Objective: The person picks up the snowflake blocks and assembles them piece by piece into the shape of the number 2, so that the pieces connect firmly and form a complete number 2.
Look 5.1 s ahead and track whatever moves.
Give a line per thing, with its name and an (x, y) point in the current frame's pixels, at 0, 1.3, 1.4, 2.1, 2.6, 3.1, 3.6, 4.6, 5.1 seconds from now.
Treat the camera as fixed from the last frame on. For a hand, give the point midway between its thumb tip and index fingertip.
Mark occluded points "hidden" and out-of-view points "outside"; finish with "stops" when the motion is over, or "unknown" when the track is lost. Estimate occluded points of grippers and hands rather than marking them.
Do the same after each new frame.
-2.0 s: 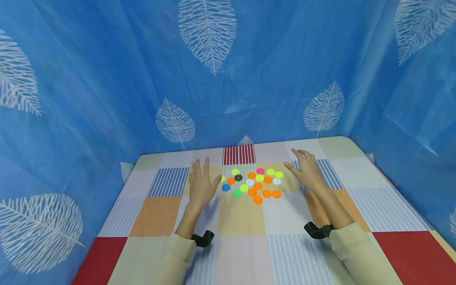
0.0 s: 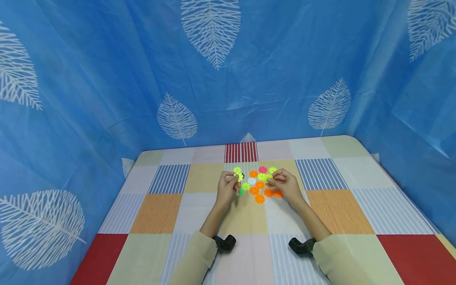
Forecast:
yellow-green snowflake block: (239, 177) (250, 187) (250, 187) (244, 189) (245, 190) (245, 192) (245, 193) (236, 201) (221, 195)
yellow-green snowflake block: (269, 177) (255, 186) (255, 185) (249, 185) (249, 188) (250, 190) (250, 191) (238, 193) (221, 188)
white snowflake block: (281, 180) (281, 180) (281, 180) (283, 182) (258, 188) (257, 191) (256, 192) (241, 187) (222, 181)
left hand: (238, 175) (251, 183) (250, 183) (244, 187) (244, 188) (246, 190) (245, 191) (240, 183) (221, 177)
right hand: (272, 179) (258, 188) (259, 187) (280, 183) (262, 187) (261, 189) (259, 190) (244, 184) (238, 180)

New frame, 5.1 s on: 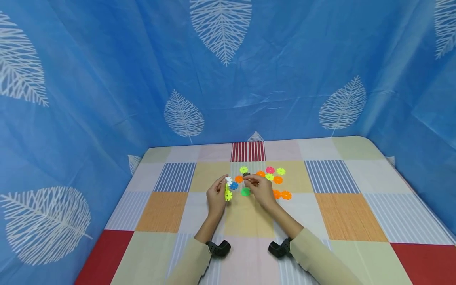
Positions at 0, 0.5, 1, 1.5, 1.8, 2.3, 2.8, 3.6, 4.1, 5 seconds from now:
yellow-green snowflake block: (228, 196) (227, 197) (241, 203) (241, 205) (241, 207) (241, 207) (233, 203) (235, 204) (236, 207) (238, 200)
yellow-green snowflake block: (228, 188) (227, 190) (243, 195) (243, 198) (243, 200) (243, 200) (234, 196) hidden hidden (236, 193)
white snowflake block: (229, 181) (228, 182) (245, 189) (246, 191) (247, 192) (247, 193) (236, 189) (239, 192) (240, 194) (235, 186)
blue snowflake block: (234, 186) (236, 186) (252, 186) (251, 188) (253, 189) (252, 189) (240, 184) (245, 187) (246, 190) (236, 179)
green snowflake block: (246, 192) (246, 192) (246, 192) hidden hidden hidden (247, 191) (252, 186) (252, 189) (239, 173)
yellow-green snowflake block: (244, 169) (244, 169) (244, 169) (244, 169) (244, 169) (244, 169) (244, 169) (244, 169) (244, 169) (257, 169)
orange snowflake block: (239, 179) (239, 179) (239, 179) (239, 179) (239, 179) (239, 179) (239, 179) (239, 179) (239, 179) (256, 179)
orange snowflake block: (267, 185) (267, 185) hidden hidden hidden hidden hidden hidden hidden (284, 187)
orange snowflake block: (278, 180) (278, 180) (278, 180) (278, 180) (278, 180) (278, 180) (278, 180) (278, 180) (278, 180) (287, 180)
orange snowflake block: (276, 194) (276, 194) (276, 194) (276, 194) (276, 194) (276, 194) (276, 194) hidden hidden (287, 196)
orange snowflake block: (286, 196) (286, 196) (286, 196) (286, 196) (286, 196) (286, 196) (286, 196) (286, 196) (286, 196) (297, 196)
yellow-green snowflake block: (269, 177) (269, 177) (269, 177) (269, 177) (269, 177) (269, 177) (269, 177) (269, 177) (269, 177) (280, 177)
left hand: (228, 178) (227, 179) (244, 185) (247, 187) (248, 189) (247, 190) (235, 185) (240, 187) (242, 188) (233, 182)
right hand: (245, 181) (237, 185) (256, 187) (256, 188) (256, 191) (254, 191) (248, 192) (254, 184) (253, 185) (251, 172)

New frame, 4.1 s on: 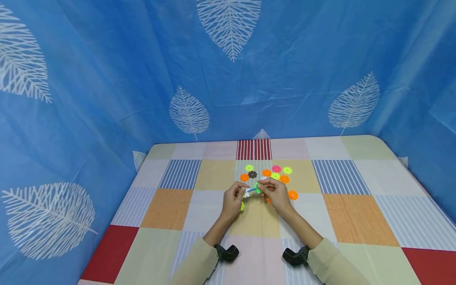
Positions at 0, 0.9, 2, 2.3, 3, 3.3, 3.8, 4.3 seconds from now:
yellow-green snowflake block: (242, 207) (243, 199) (252, 208) (253, 210) (253, 217) (250, 221) (251, 221) (254, 220)
yellow-green snowflake block: hidden (241, 192) (251, 201) (253, 202) (252, 210) stops
white snowflake block: (246, 194) (241, 185) (250, 194) (252, 195) (251, 202) stops
blue snowflake block: (252, 190) (242, 178) (252, 186) (255, 188) (254, 195) stops
green snowflake block: (258, 188) (245, 172) (256, 180) (260, 183) (258, 189) (258, 192) stops
yellow-green snowflake block: (249, 168) (263, 169) (272, 179) (270, 181) (266, 188) (265, 192) (262, 190) (261, 188)
orange snowflake block: (244, 177) (261, 178) hidden hidden (272, 180) stops
orange snowflake block: hidden (291, 187) (300, 187) stops
orange snowflake block: (284, 179) (294, 180) (309, 182) stops
orange snowflake block: hidden (294, 197) (304, 201) stops
orange snowflake block: (293, 195) (304, 197) (314, 198) stops
pink snowflake block: (276, 169) (278, 168) (290, 165) stops
yellow-green snowflake block: (276, 176) (286, 177) (299, 177) stops
yellow-green snowflake block: (287, 170) (288, 169) (297, 170) stops
left hand: (247, 188) (239, 182) (250, 189) (252, 190) (256, 191) stops
right hand: (259, 185) (257, 171) (276, 178) (275, 183) (270, 189) (269, 193) (269, 192) (276, 202)

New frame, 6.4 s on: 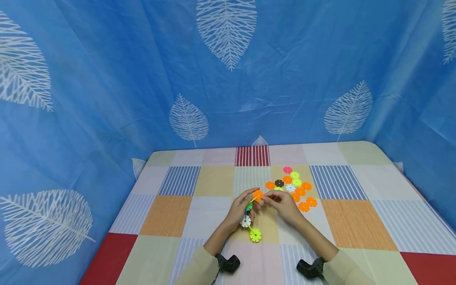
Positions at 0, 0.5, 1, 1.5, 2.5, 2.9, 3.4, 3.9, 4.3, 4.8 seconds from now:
yellow-green snowflake block: (256, 235) (257, 235) (256, 235) (255, 236) (256, 233) (256, 233) (257, 232) (256, 234) (260, 238) (267, 236)
white snowflake block: (246, 222) (247, 222) (244, 222) (244, 223) (244, 221) (245, 221) (244, 221) (245, 223) (247, 227) (251, 230)
blue snowflake block: (247, 214) (248, 214) (245, 214) (245, 215) (245, 213) (245, 214) (244, 213) (245, 215) (247, 219) (248, 223)
green snowflake block: (249, 206) (249, 206) (246, 207) (247, 207) (246, 205) (245, 206) (245, 206) (246, 207) (246, 211) (245, 215)
yellow-green snowflake block: (253, 199) (253, 200) (250, 200) (250, 201) (249, 199) (249, 199) (248, 199) (249, 200) (250, 204) (247, 207)
orange snowflake block: (270, 185) (271, 185) (266, 195) (264, 197) (261, 194) (261, 194) (260, 194) (261, 196) (261, 197) (255, 196)
dark brown snowflake block: (279, 183) (279, 183) (279, 183) (279, 183) (279, 183) (276, 185) (268, 194) (267, 196) (267, 195) (261, 192)
right hand: (265, 198) (270, 186) (270, 196) (268, 199) (277, 180) (279, 185) (272, 193) (270, 195) (270, 193) (278, 190)

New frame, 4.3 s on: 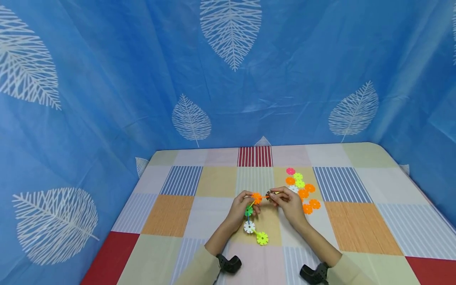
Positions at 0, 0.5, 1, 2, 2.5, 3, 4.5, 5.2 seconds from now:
yellow-green snowflake block: (262, 238) (269, 237) (271, 231) (272, 236) (272, 236) (274, 237) (275, 232) (275, 233)
yellow-green snowflake block: (256, 233) (261, 234) (263, 229) (264, 235) (264, 235) (266, 237) stops
white snowflake block: (249, 227) (253, 231) (255, 228) (256, 234) (255, 234) (257, 236) stops
blue snowflake block: (249, 219) (250, 223) (250, 222) (250, 228) (250, 228) (251, 230) stops
green snowflake block: (249, 211) (247, 215) (245, 215) (246, 221) (245, 220) (246, 224) stops
yellow-green snowflake block: (252, 204) (249, 207) (246, 207) (247, 213) (246, 213) (247, 216) stops
orange snowflake block: (256, 199) (253, 201) (249, 200) (250, 206) stops
orange snowflake block: (263, 198) (257, 196) (253, 194) (253, 199) stops
dark brown snowflake block: (269, 196) (263, 192) (257, 190) (258, 195) (258, 194) (260, 197) (256, 196) (255, 197)
yellow-green snowflake block: (281, 192) (281, 192) (277, 193) (268, 196) (267, 196) (267, 198) (263, 196) (263, 197)
orange snowflake block: (303, 193) (303, 193) (303, 193) (303, 193) (303, 193) (303, 193) (276, 194) (270, 198)
right hand: (272, 194) (281, 190) (277, 194) (272, 199) (271, 200) (270, 201) (279, 192) (273, 197)

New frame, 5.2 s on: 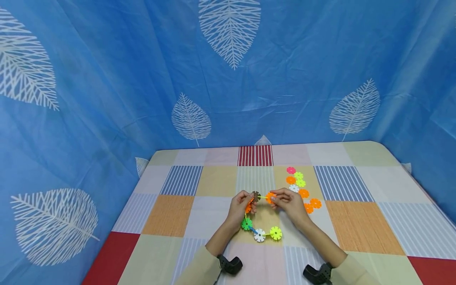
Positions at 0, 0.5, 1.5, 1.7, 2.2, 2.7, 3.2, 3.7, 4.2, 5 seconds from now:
orange snowflake block: (304, 193) (304, 193) (304, 193) (292, 190) (278, 196) (277, 199) stops
left hand: (256, 198) (256, 197) (257, 196) (256, 197) (256, 197) (257, 198) (258, 199) (259, 201) (268, 196) (267, 202)
right hand: (273, 196) (289, 188) (305, 192) (294, 191) (281, 196) (280, 199) (280, 202) (280, 201) (280, 201) (300, 200)

